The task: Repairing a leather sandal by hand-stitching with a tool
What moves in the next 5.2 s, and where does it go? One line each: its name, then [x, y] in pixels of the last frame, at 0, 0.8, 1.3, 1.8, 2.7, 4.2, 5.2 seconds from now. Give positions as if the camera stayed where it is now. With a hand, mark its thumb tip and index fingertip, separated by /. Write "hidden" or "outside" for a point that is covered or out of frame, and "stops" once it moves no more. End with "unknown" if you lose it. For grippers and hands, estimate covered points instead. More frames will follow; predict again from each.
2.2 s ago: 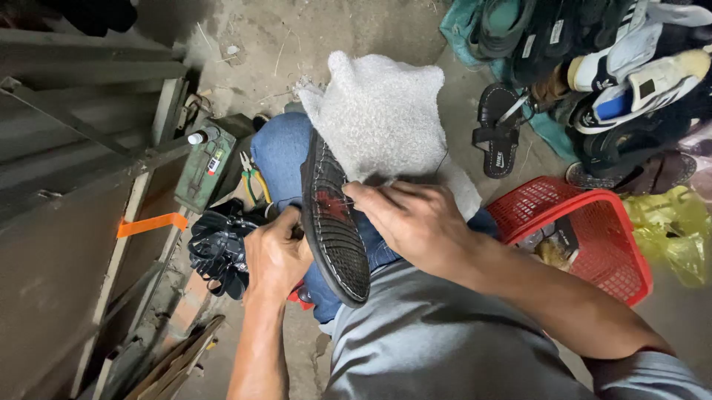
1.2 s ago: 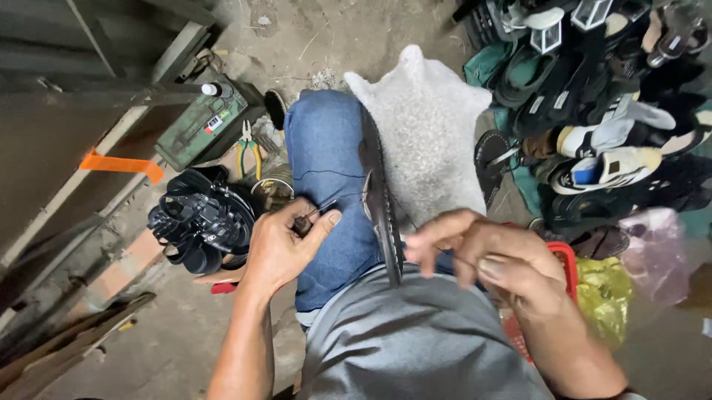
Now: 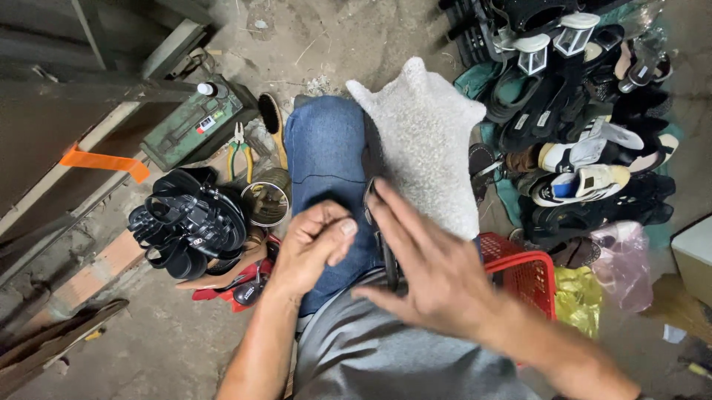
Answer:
brown leather sandal: [376, 200] [408, 189] [411, 188] [417, 188] [406, 197] [404, 197] [432, 176]
stitching awl: [332, 226] [356, 226] [377, 224] [383, 218] [302, 270] [381, 250] [431, 232]
thin black thread: [328, 178] [331, 182] [342, 179] [342, 197] stops
left hand: [352, 224]/[355, 227] [385, 206]/[376, 213] [377, 205]/[394, 189] [399, 202]/[408, 190] [341, 272]/[321, 284] [395, 240]/[404, 220] [438, 227]/[455, 188]
right hand: [355, 292]/[368, 202] [445, 237]/[451, 249] [455, 232]/[459, 247] [466, 230]/[471, 243] [427, 248]/[439, 239] [431, 296]/[440, 197] [486, 207]/[482, 212]

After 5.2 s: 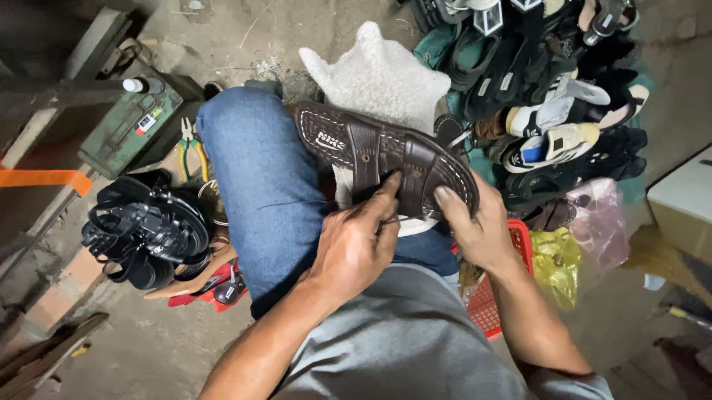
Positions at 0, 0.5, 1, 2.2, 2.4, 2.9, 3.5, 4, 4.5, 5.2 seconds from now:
brown leather sandal: [384, 159] [387, 154] [389, 154] [388, 154] [381, 162] [369, 159] [369, 150] [373, 150] [367, 156] [326, 190]
stitching awl: [380, 222] [314, 194] [359, 200] hidden hidden hidden [325, 193] [320, 192] [315, 191] [283, 191]
left hand: [388, 216]/[400, 173] [316, 215]/[314, 191] [375, 210]/[382, 176] [377, 211]/[384, 173] [350, 211]/[371, 169] [337, 202]/[359, 164] [345, 185]/[368, 159] [346, 182]/[378, 158] [340, 179]/[365, 171] [299, 201]/[299, 187]
right hand: [441, 188]/[439, 192] [444, 171]/[434, 163] [443, 181]/[440, 194] [443, 187]/[442, 200] [422, 209]/[415, 204] [399, 211]/[402, 174] [400, 205]/[405, 163] [404, 193]/[402, 162] [391, 208]/[388, 169] [364, 166]/[366, 153]

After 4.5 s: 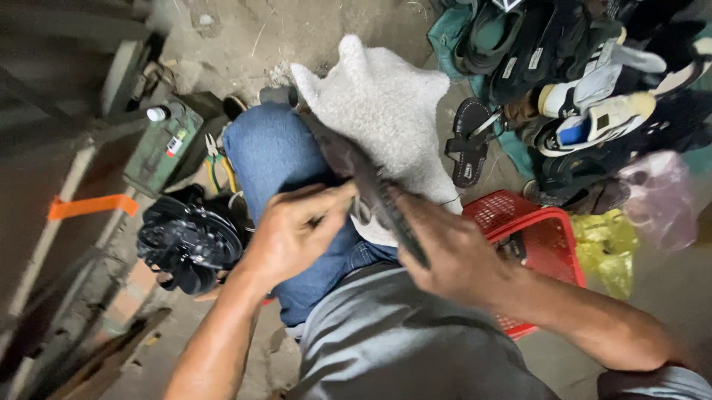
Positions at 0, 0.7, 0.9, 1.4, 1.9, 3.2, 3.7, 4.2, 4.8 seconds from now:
brown leather sandal: [365, 183] [327, 213] [328, 211] [337, 217] [338, 207] [338, 216] [362, 197] [357, 209] [333, 202]
stitching awl: [315, 222] [288, 220] [290, 220] [298, 232] [311, 215] [305, 234] [312, 242] [319, 250] [318, 231]
thin black thread: hidden hidden [405, 145] [414, 161] [422, 176] [429, 200] stops
left hand: [340, 207]/[363, 199] [304, 228]/[304, 214] [302, 228]/[303, 214] [308, 226]/[307, 230] [318, 217]/[315, 228] [303, 239]/[300, 258] [315, 247]/[307, 220] [308, 253]/[323, 274] [342, 237]/[313, 243]
right hand: [393, 234]/[386, 198] [364, 191]/[362, 180] [391, 240]/[386, 238] [403, 253]/[398, 255] [362, 217]/[346, 201] [349, 299]/[360, 228] [399, 244]/[396, 202] [393, 244]/[381, 213] [371, 266]/[354, 227]

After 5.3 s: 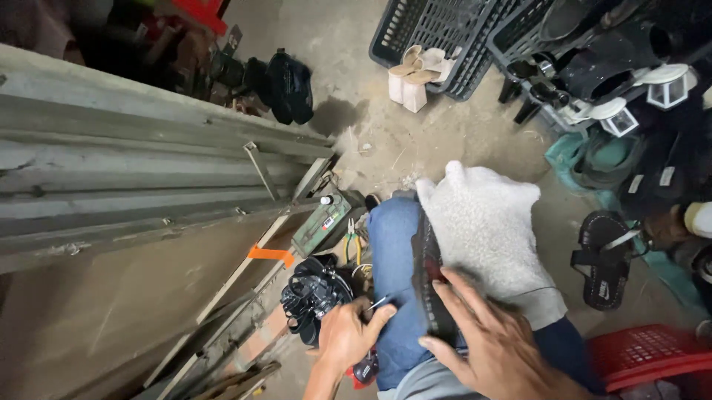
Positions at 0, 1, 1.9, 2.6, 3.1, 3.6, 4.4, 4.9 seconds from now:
brown leather sandal: [431, 276] [425, 236] [425, 236] [462, 279] [471, 265] [467, 257] [468, 267] [448, 280]
stitching awl: [372, 308] [393, 298] [390, 300] [426, 342] [418, 285] [435, 285] [424, 301] [328, 324]
thin black thread: [528, 292] [408, 284] [411, 280] hidden hidden hidden hidden hidden
left hand: [393, 306]/[365, 327] [403, 304]/[386, 316] [419, 297]/[417, 287] [446, 328]/[431, 342] [442, 276]/[431, 289] [441, 280]/[451, 282] [450, 294]/[450, 299] [351, 319]/[345, 334]
right hand: [424, 343]/[435, 284] [412, 312]/[410, 277] [420, 288]/[421, 289] [488, 318]/[506, 322] [505, 294]/[526, 322] [503, 285]/[525, 310] [498, 299]/[523, 315] [527, 284]/[537, 299]

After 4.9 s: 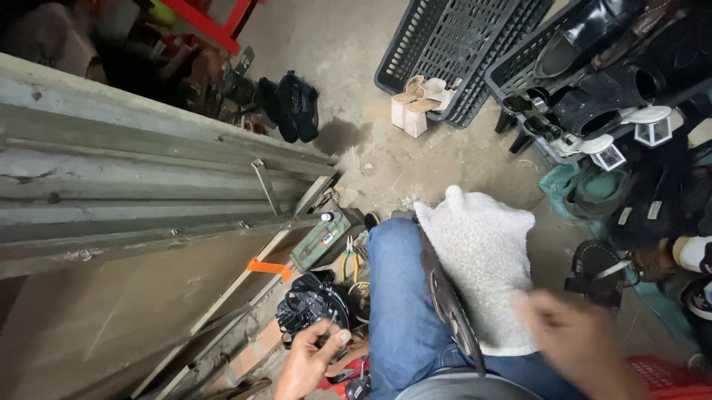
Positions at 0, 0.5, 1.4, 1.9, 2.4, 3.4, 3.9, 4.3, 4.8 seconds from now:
brown leather sandal: [447, 298] [447, 298] [441, 292] [456, 299] [459, 298] [485, 279] stops
stitching awl: [324, 337] [398, 321] [422, 326] [436, 326] [435, 327] [406, 291] [473, 307] hidden hidden
left hand: [347, 333]/[340, 348] [422, 322]/[409, 279] [433, 322]/[442, 308] [441, 326]/[451, 314] [448, 322]/[456, 315] [408, 312]/[407, 286] [473, 327]/[483, 302] [483, 321]/[492, 294] [482, 321]/[491, 293]
right hand: [518, 305]/[528, 321] [501, 303]/[509, 279] [467, 368]/[465, 297] [471, 382]/[502, 351] [472, 354]/[493, 342] [542, 303]/[537, 293] [541, 300]/[535, 303] [541, 299]/[544, 310] [540, 301]/[535, 301]

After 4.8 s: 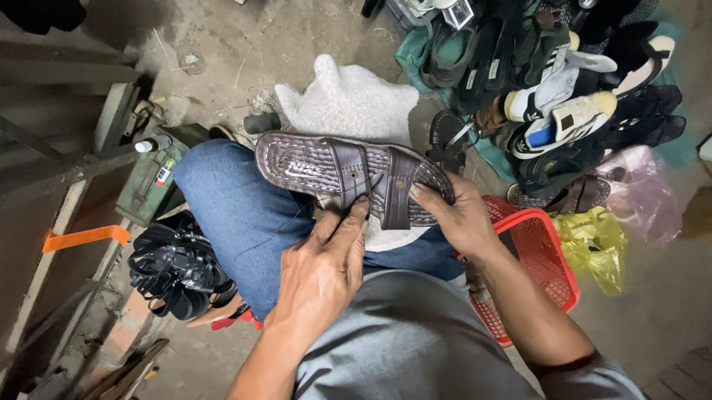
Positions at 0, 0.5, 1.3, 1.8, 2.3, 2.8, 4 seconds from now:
brown leather sandal: [354, 178] [323, 200] [325, 179] [300, 212] [301, 214] [303, 218] [297, 217]
thin black thread: hidden hidden hidden [360, 177] [380, 184] [383, 181] hidden
left hand: [363, 234]/[366, 201] [297, 253]/[312, 219] [324, 211]/[337, 194] [283, 242]/[288, 231] [286, 233]/[283, 235] [292, 238]/[296, 234] [238, 255]/[265, 268]
right hand: [414, 190]/[410, 191] [358, 240]/[353, 208] [366, 216]/[365, 186] [392, 178]/[403, 146] [356, 242]/[341, 249] [328, 218]/[325, 212] [321, 320]/[302, 241]

